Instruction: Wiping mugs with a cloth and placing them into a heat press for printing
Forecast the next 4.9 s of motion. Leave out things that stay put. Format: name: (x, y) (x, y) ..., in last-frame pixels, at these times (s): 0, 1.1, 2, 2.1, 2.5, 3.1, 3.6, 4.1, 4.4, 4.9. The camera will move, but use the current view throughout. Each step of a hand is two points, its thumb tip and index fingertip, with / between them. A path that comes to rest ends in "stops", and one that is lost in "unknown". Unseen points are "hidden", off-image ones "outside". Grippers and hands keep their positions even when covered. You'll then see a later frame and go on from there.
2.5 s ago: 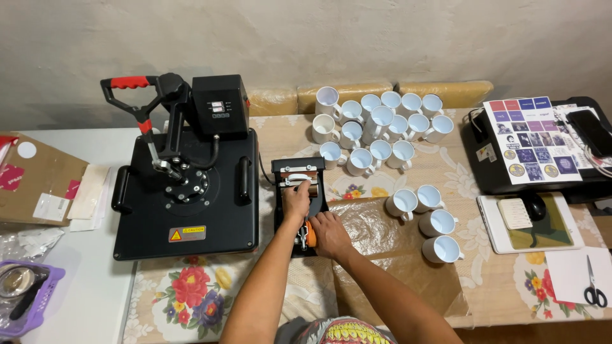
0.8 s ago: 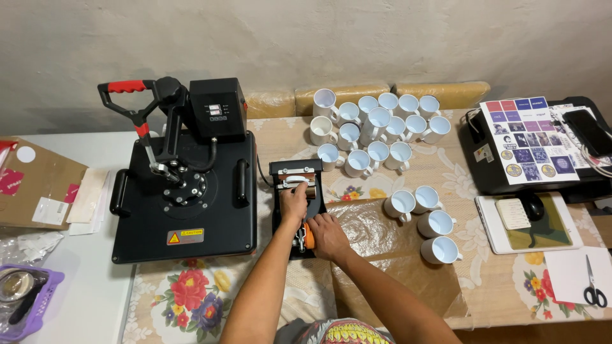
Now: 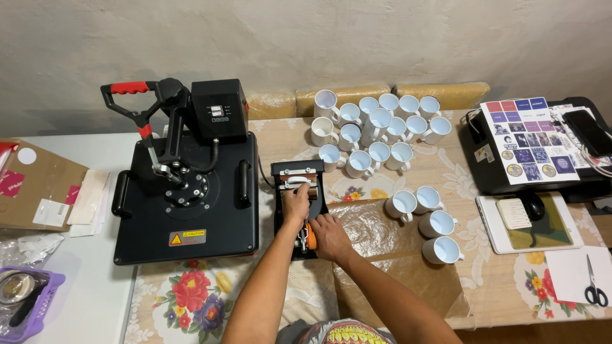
orange cloth: (311, 238) (310, 236) (335, 222) (336, 205) (294, 193) (322, 192) (359, 246) (382, 261) (388, 253) (396, 245)
white mug: (297, 181) (297, 181) (297, 181) (297, 181) (297, 180) (324, 186) (362, 231) (393, 246) (402, 242) (414, 236)
mug press lever with black grip: (298, 204) (298, 203) (307, 272) (308, 271) (307, 273) (308, 274) (306, 274) (305, 272) (304, 273) (307, 283)
left hand: (308, 186)/(310, 201) (308, 184)/(310, 200) (312, 306)/(322, 290) (305, 304)/(319, 290) (303, 308)/(313, 302) (319, 301)/(315, 306) (314, 305)/(313, 308) (313, 308)/(313, 307) (318, 311)/(319, 306) (338, 316)/(334, 310)
right hand: (319, 248)/(311, 224) (319, 244)/(309, 220) (331, 223)/(335, 216) (334, 207)/(338, 198) (293, 187)/(296, 182) (323, 190)/(330, 186) (376, 248)/(378, 244) (398, 268)/(403, 260) (403, 265)/(410, 256) (409, 257)/(413, 255)

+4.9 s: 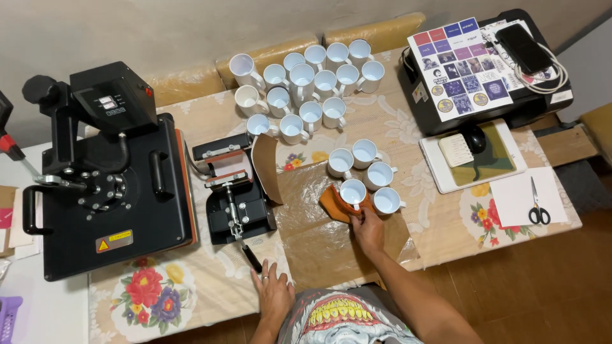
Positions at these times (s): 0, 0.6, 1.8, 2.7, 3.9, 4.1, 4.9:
orange cloth: (338, 205) (333, 207) (337, 209) (341, 202) (330, 217) stops
right hand: (352, 214)/(356, 211) (349, 215)/(351, 214) (349, 215)/(357, 217) (347, 206)/(351, 212) (348, 198)/(356, 182) (342, 198)/(352, 181) (342, 233)/(340, 211)

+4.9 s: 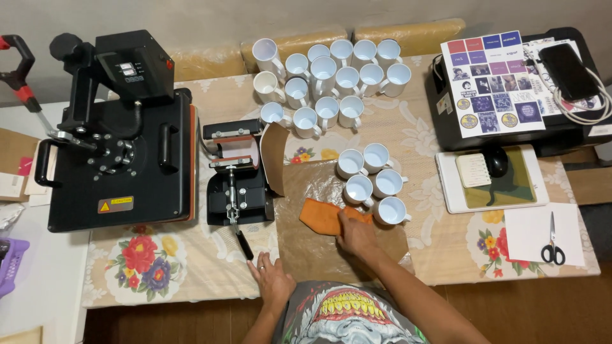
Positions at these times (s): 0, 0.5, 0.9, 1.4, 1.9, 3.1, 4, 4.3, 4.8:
orange cloth: (330, 218) (314, 246) (327, 253) stops
white mug: (322, 75) (322, 75) (322, 75) (322, 75) (322, 75) (322, 76) (264, 191) (262, 196) (270, 198)
brown and white wrap sheet: (274, 158) (274, 158) (274, 158) (276, 139) (296, 210) (285, 226) (277, 224) (269, 224) (258, 230)
left hand: (286, 276)/(280, 262) (283, 274)/(279, 264) (277, 275)/(275, 272) (270, 260)/(268, 261) (284, 233)/(278, 221) (274, 224)/(276, 216) (263, 194)/(268, 182) (254, 199)/(268, 186) (254, 214)/(257, 186)
right hand: (338, 236)/(340, 214) (328, 252)/(325, 242) (293, 181)/(297, 169) (270, 158)/(271, 155) (298, 188)/(297, 189) (314, 91)/(321, 91) (283, 193)/(287, 189) (283, 197)/(281, 190) (290, 195)/(292, 186)

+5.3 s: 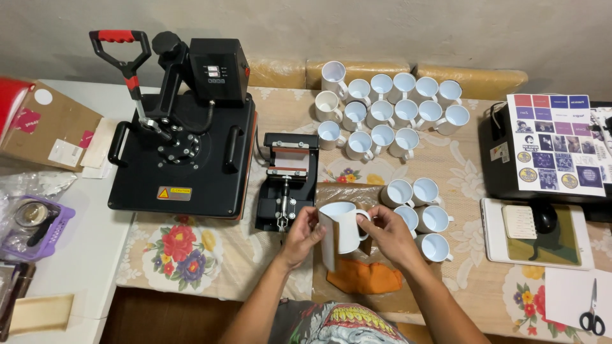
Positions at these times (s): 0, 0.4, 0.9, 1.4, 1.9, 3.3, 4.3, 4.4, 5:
white mug: (340, 225) (338, 232) (352, 241) (376, 260) (368, 271) (227, 313) (295, 258) (303, 252) (301, 243)
brown and white wrap sheet: (332, 242) (336, 245) (349, 252) (373, 271) (366, 285) (256, 315) (307, 268) (313, 264) (313, 257)
left hand: (320, 226)/(322, 212) (338, 225)/(329, 210) (353, 242)/(338, 220) (382, 267)/(348, 229) (378, 286)/(354, 233) (265, 318)/(240, 266) (318, 270)/(300, 222) (325, 266)/(305, 219) (324, 265)/(296, 212)
right hand: (357, 219)/(362, 222) (348, 230)/(358, 229) (356, 255)/(369, 244) (385, 272)/(396, 261) (380, 281)/(391, 268) (270, 319)/(279, 307) (318, 278)/(330, 258) (326, 271)/(336, 250) (328, 259)/(334, 243)

